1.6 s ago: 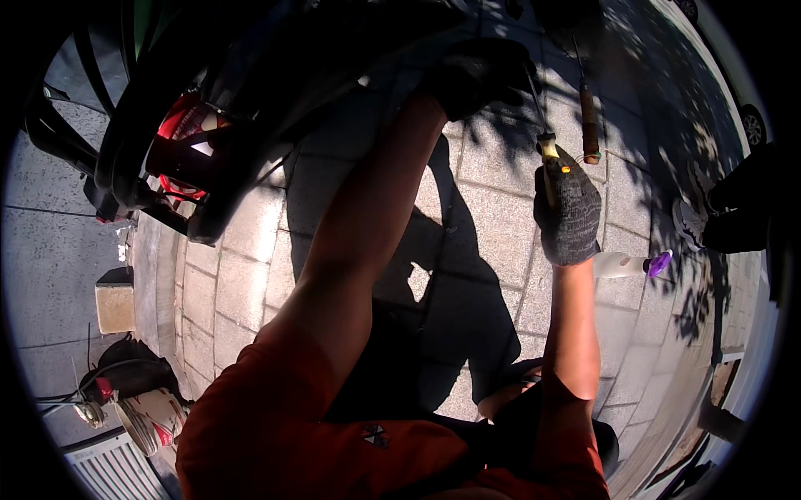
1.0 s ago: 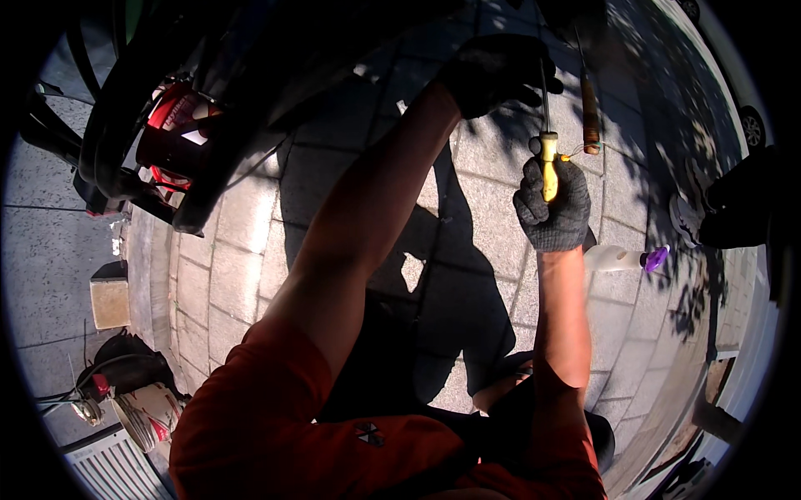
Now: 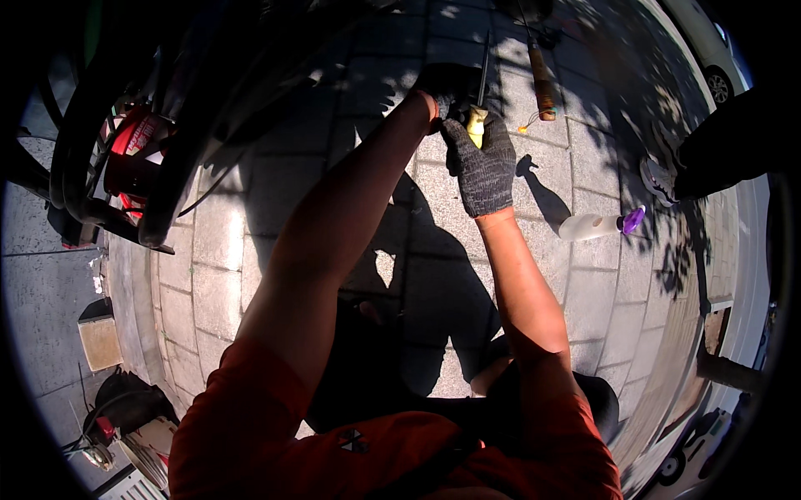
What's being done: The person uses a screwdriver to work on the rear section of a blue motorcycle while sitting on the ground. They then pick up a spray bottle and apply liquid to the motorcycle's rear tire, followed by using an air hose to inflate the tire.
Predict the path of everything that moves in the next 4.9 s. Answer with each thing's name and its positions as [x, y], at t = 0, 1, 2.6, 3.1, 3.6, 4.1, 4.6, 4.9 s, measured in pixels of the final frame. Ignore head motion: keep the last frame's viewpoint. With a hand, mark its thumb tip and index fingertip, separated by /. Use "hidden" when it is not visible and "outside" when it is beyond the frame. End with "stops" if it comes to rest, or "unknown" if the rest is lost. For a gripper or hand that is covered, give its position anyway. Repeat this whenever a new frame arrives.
yellow-handled screwdriver: [478, 112] [510, 150] [521, 233] [527, 158] [531, 121] [533, 120] [515, 123] [463, 110]
left hand: [476, 85]/[481, 79] [450, 71]/[467, 76] [537, 158]/[533, 157] [464, 102]/[466, 105] [449, 66]/[460, 77] [461, 76]/[467, 81] [458, 64]/[454, 69] [435, 38]/[443, 40]
right hand: [447, 126]/[456, 120] [493, 151]/[501, 155] [517, 239]/[521, 233] [526, 169]/[525, 158] [537, 138]/[535, 123] [537, 134]/[537, 120] [523, 130]/[515, 125] [472, 120]/[460, 124]

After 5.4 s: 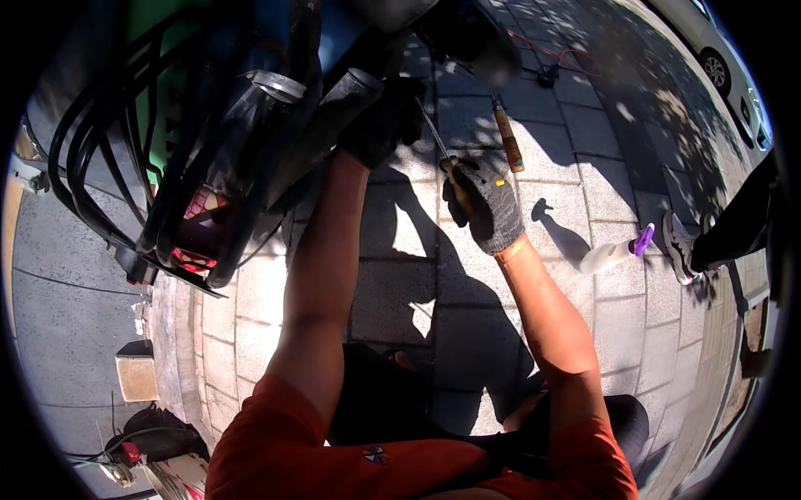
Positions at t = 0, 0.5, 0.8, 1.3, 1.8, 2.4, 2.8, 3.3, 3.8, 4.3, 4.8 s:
yellow-handled screwdriver: [448, 162] [437, 164] [433, 159] [452, 155] [451, 150] [445, 214] [458, 204] [462, 202] [460, 192] [468, 188] [507, 168]
orange-brown handled screwdriver: [502, 121] [502, 121] [502, 121] [502, 121] [502, 121] [502, 121] [465, 122] [460, 140] [481, 153] [497, 164] hidden
left hand: [405, 85]/[423, 91] [385, 79]/[409, 73] [383, 74]/[414, 68] [417, 86]/[417, 62] [433, 104]/[437, 83] [471, 72]/[483, 81] [478, 91]/[480, 100] [464, 79]/[491, 79] [484, 98]/[484, 87] [505, 122]/[503, 103] [483, 84]/[457, 49]
right hand: [457, 172]/[448, 170] [454, 168]/[428, 174] [453, 166]/[427, 171] [448, 169]/[455, 161] [450, 165]/[446, 166] [443, 233]/[445, 219] [456, 226]/[455, 215] [458, 221]/[455, 208] [463, 209]/[458, 200] [468, 207]/[465, 198] [512, 177]/[496, 195]

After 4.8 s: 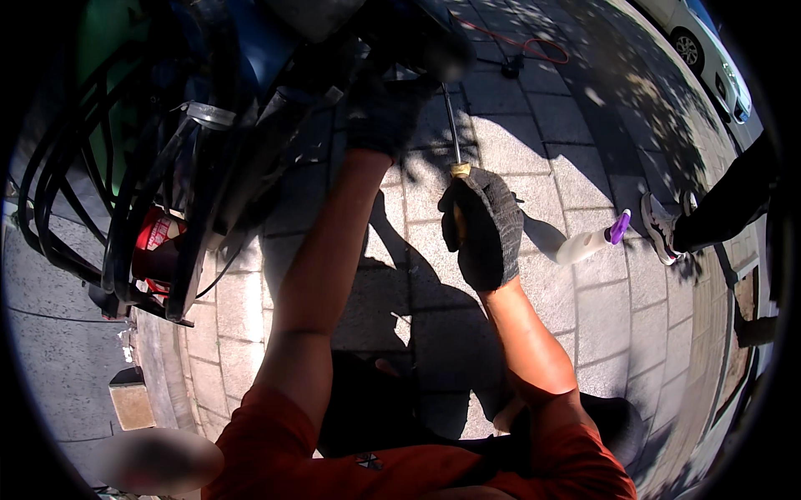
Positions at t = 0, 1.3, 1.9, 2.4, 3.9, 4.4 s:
left hand: [434, 84]/[405, 50] [413, 85]/[418, 76] [408, 83]/[427, 79] [414, 89]/[435, 87] [416, 81]/[441, 83] [420, 78]/[441, 77]
right hand: [466, 180]/[452, 199] [456, 192]/[448, 177] [460, 175]/[452, 200] [460, 175]/[456, 182] [465, 162]/[456, 190] [463, 164]/[458, 174]

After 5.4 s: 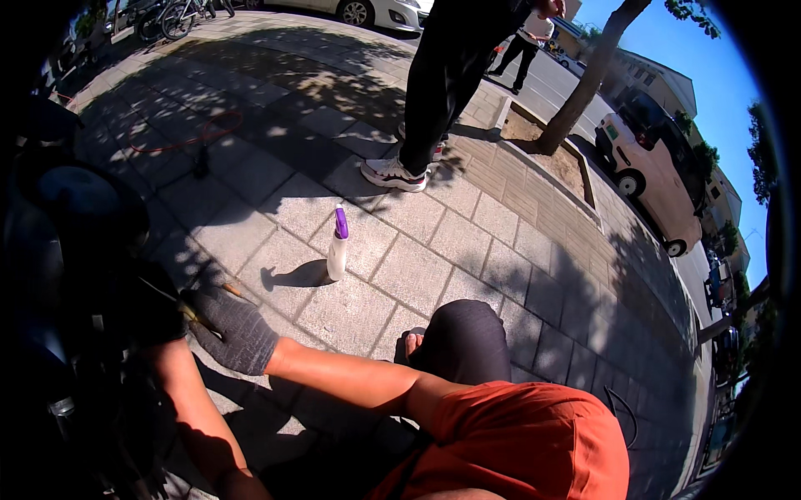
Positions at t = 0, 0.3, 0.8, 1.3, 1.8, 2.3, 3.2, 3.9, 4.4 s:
yellow-handled screwdriver: [186, 310] [177, 308] [184, 297] [183, 301] [182, 303] [183, 305] [180, 308] [176, 305] [191, 264]
left hand: [114, 285]/[122, 264] [114, 283]/[126, 264] [123, 263]/[138, 245] [124, 269]/[134, 251] [119, 271]/[130, 253] [120, 270]/[133, 247] [117, 272]/[123, 244] [124, 266]/[134, 250] [152, 258]/[152, 244]
right hand: [197, 329]/[185, 302] [196, 330]/[183, 308] [198, 316]/[191, 286] [197, 318]/[190, 290] [197, 321]/[188, 294] [197, 323]/[188, 295] [195, 325]/[185, 299] [185, 321]/[181, 294] [192, 289]/[191, 261]

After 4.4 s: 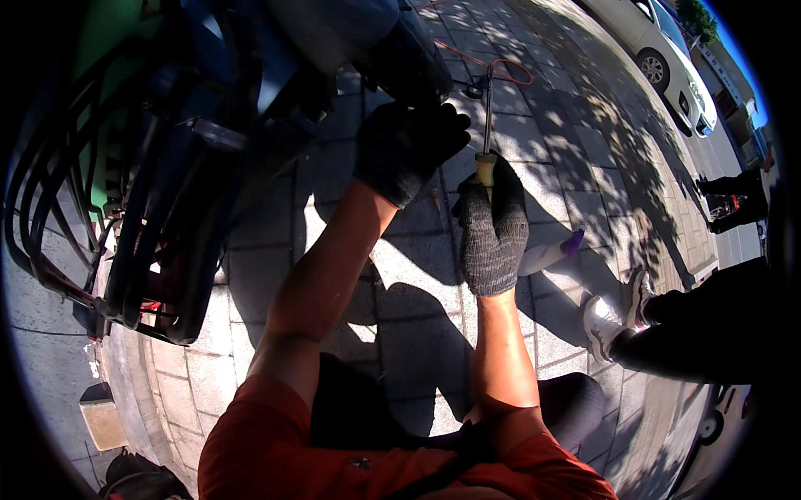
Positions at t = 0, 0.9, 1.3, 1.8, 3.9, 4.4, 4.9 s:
yellow-handled screwdriver: [486, 161] [445, 166] [436, 183] [440, 194] [452, 188] [455, 180] [478, 164]
left hand: [442, 120]/[450, 111] [437, 180]/[442, 164] [390, 122]/[410, 121] [389, 110]/[416, 112] [412, 111]/[432, 110] stops
right hand: [469, 180]/[484, 159] [439, 169]/[444, 156] [435, 195]/[442, 182] [439, 208]/[444, 192] [458, 189]/[448, 201] [464, 181]/[455, 195] [481, 169]/[489, 181]

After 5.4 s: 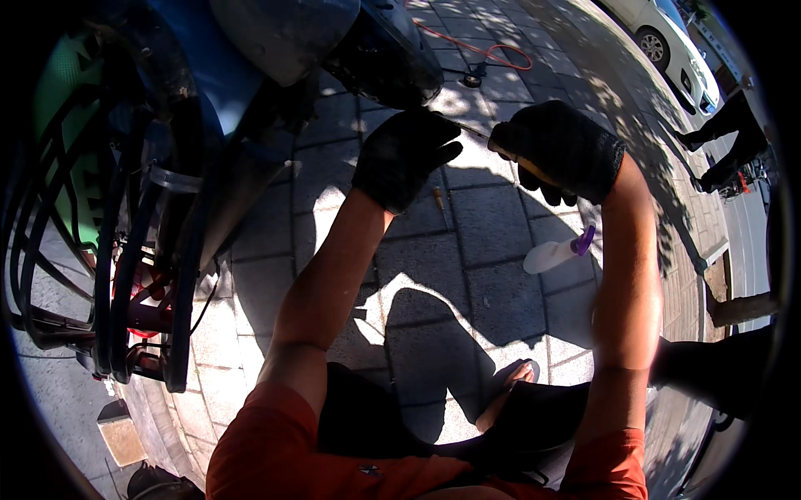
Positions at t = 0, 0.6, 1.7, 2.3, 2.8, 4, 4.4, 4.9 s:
yellow-handled screwdriver: [496, 142] [479, 165] [437, 194] [434, 191] [435, 189] stops
left hand: [403, 109]/[428, 110] [403, 112]/[423, 112] [393, 112]/[414, 118] [394, 111]/[410, 116] [387, 114]/[410, 106] stops
right hand: [500, 132]/[515, 161] [484, 159]/[485, 184] [439, 210]/[436, 192] [435, 217]/[433, 198] [438, 193]/[432, 201] [436, 204]/[448, 182] [439, 204]/[429, 196] [440, 212]/[452, 187]

